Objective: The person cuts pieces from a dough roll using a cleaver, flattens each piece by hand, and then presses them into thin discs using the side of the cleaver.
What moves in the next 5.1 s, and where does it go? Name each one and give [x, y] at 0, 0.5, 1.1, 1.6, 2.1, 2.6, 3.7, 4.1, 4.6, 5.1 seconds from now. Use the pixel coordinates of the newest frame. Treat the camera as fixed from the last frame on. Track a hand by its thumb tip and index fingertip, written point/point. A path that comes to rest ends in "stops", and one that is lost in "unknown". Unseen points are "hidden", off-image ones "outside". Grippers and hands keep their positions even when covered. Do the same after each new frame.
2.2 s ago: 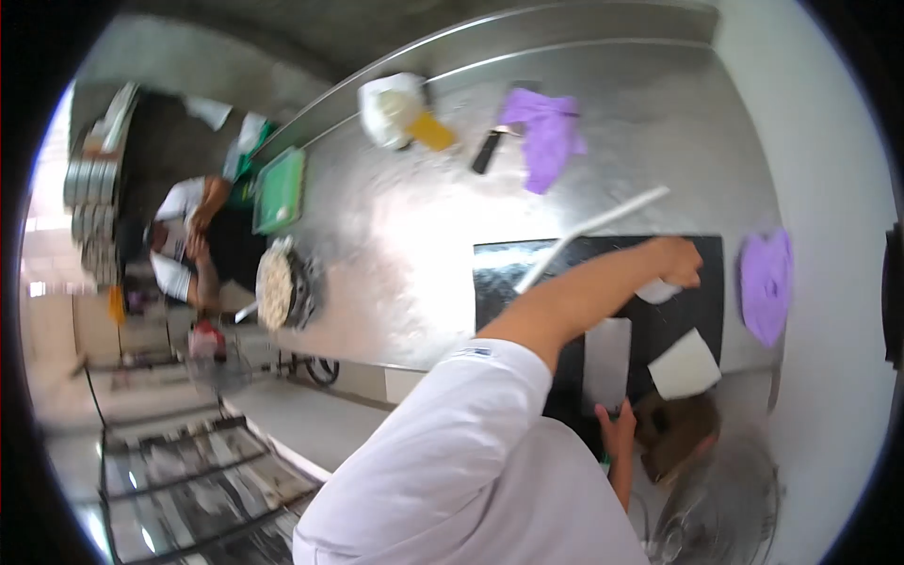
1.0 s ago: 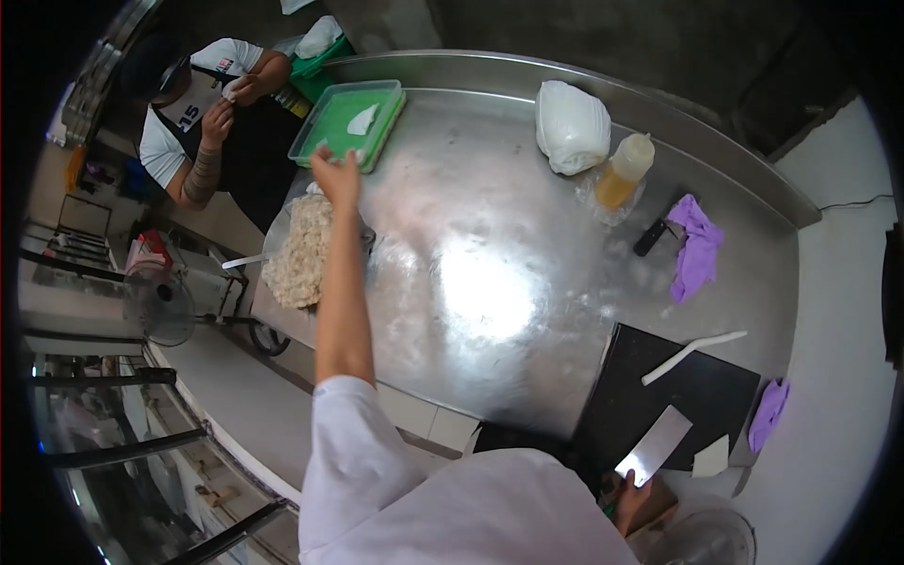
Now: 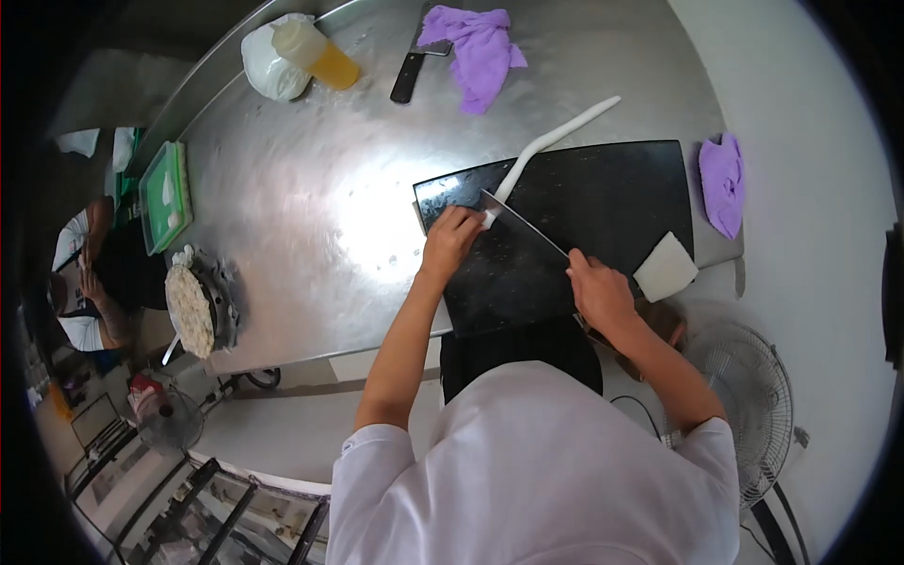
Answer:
steel cleaver with green handle: [528, 226] [511, 226] [587, 385] [644, 353] [659, 285] [670, 290] [657, 289] [660, 284] [584, 406] [536, 343]
white dough piece: hidden [474, 205] [507, 302] stops
left hand: [483, 223]/[482, 213] [477, 205]/[474, 196] [507, 292]/[519, 275] [553, 280]/[559, 241] [552, 322]/[556, 274] [553, 330]/[563, 285] [555, 329]/[563, 276] [548, 328]/[561, 283] [565, 283]/[573, 253] [559, 271]/[562, 211]
right hand: [571, 266]/[578, 262] [529, 275]/[541, 261] [555, 403]/[561, 402] [619, 381]/[623, 375] [651, 304]/[638, 308] [655, 300]/[638, 312] [638, 307]/[632, 316] [640, 294]/[634, 305] [574, 406]/[561, 410] [507, 376]/[524, 377]

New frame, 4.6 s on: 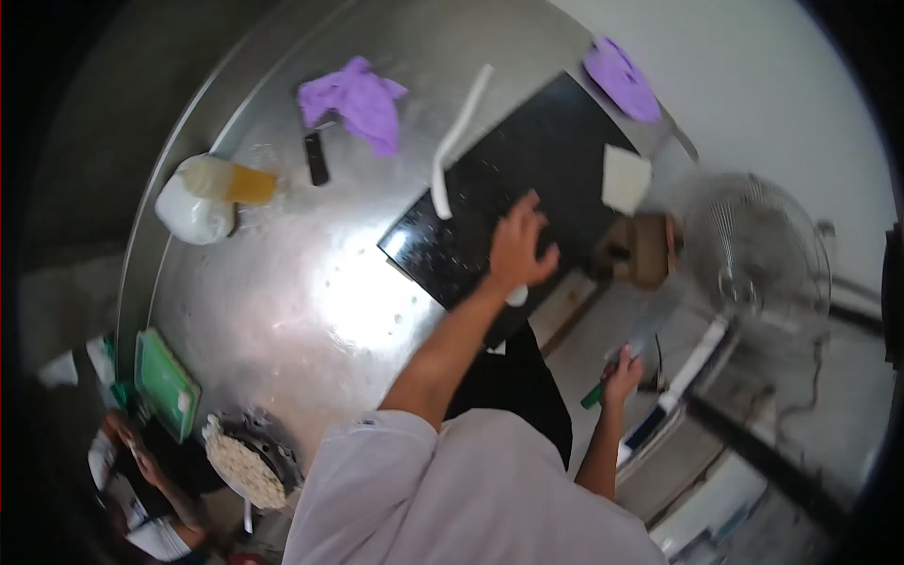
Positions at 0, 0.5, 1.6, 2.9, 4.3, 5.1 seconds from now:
steel cleaver with green handle: [636, 333] [561, 310] [533, 256] [534, 267] [544, 258] [545, 255]
left hand: [551, 242]/[542, 212] [540, 234]/[510, 184] [557, 265]/[580, 220] [565, 281]/[583, 228] [574, 278]/[595, 226] [582, 259]/[592, 203]
right hand: [628, 339]/[619, 350] [555, 353]/[570, 345] [534, 307]/[560, 282] [552, 309]/[576, 276] [557, 306]/[578, 271] [568, 294]/[583, 256]

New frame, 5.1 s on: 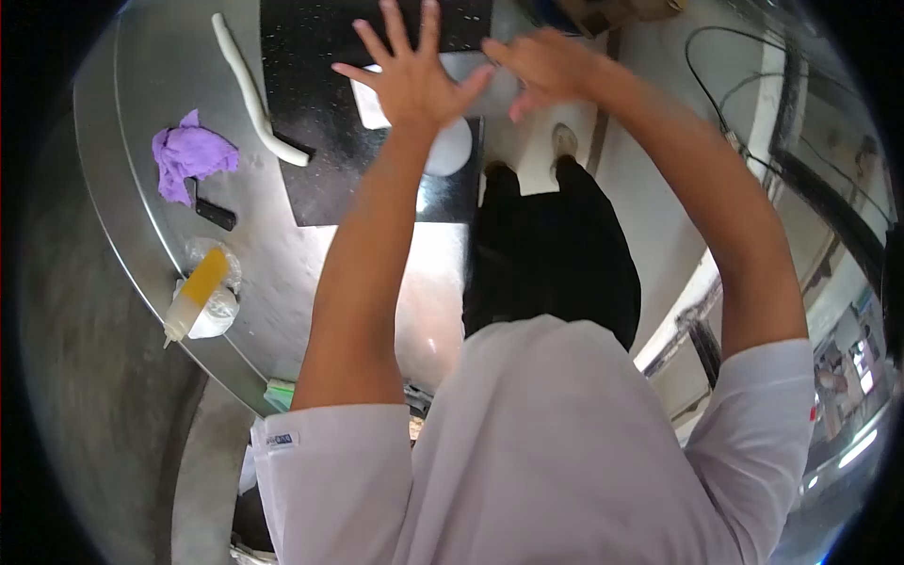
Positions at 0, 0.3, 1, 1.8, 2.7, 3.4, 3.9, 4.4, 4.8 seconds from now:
steel cleaver with green handle: [438, 90] [443, 99] [436, 117] [473, 23] [431, 59] [456, 99] [450, 63] [368, 57] [319, 144]
long white dough roll: [251, 96] [251, 96] [251, 96] [251, 96] [251, 96] [251, 96] [239, 70] [259, 101] [278, 114]
white dough piece: [446, 147] [446, 147] [446, 147] [446, 147] [446, 147] [330, 12] outside stops
left hand: [483, 59]/outside [493, 69]/[436, 0] [480, 101]/[459, 24] [446, 44]/outside [425, 109]/[436, 104] [324, 8]/outside [245, 73]/[206, 85] [307, 174]/[282, 183] [353, 203]/[332, 204]
right hand: [510, 108]/[490, 50] [515, 122]/[490, 58] [492, 148]/[498, 91] [478, 54]/[493, 9] [480, 116]/[484, 80] [516, 116]/[519, 87] [516, 59]/[512, 38] [427, 30]/[418, 16] [358, 100]/[347, 79]

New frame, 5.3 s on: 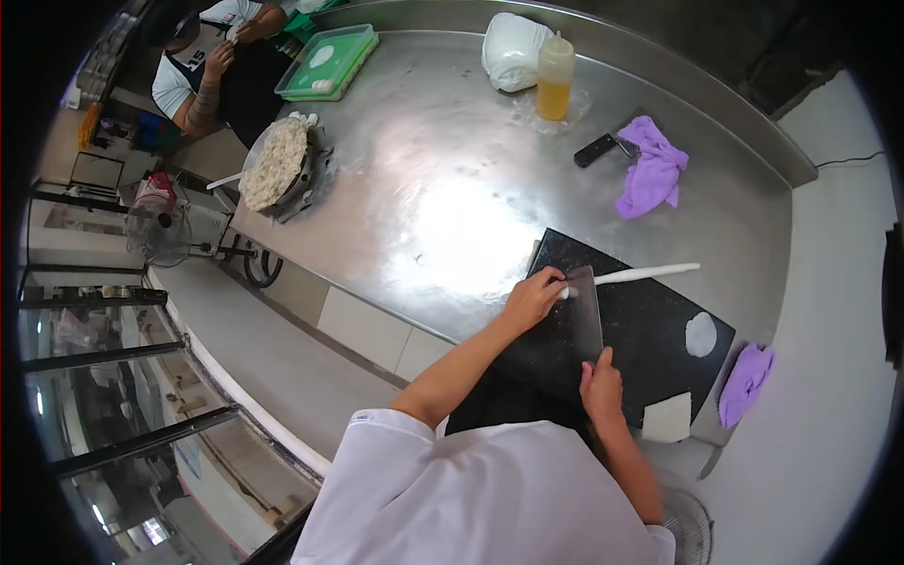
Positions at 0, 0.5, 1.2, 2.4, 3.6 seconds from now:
steel cleaver with green handle: [585, 315] [582, 328] [552, 451] [664, 444] [516, 455]
white dough piece: [566, 292] [522, 285] [556, 367] hidden hidden
left hand: [558, 292]/[565, 282] [522, 282]/[522, 268] [557, 361]/[586, 360] [578, 400]/[604, 387] [603, 383]/[635, 365]
right hand: [586, 361]/[605, 346] [558, 363]/[576, 360] [516, 450]/[520, 456] [645, 442]/[631, 447] [494, 453]/[485, 460]

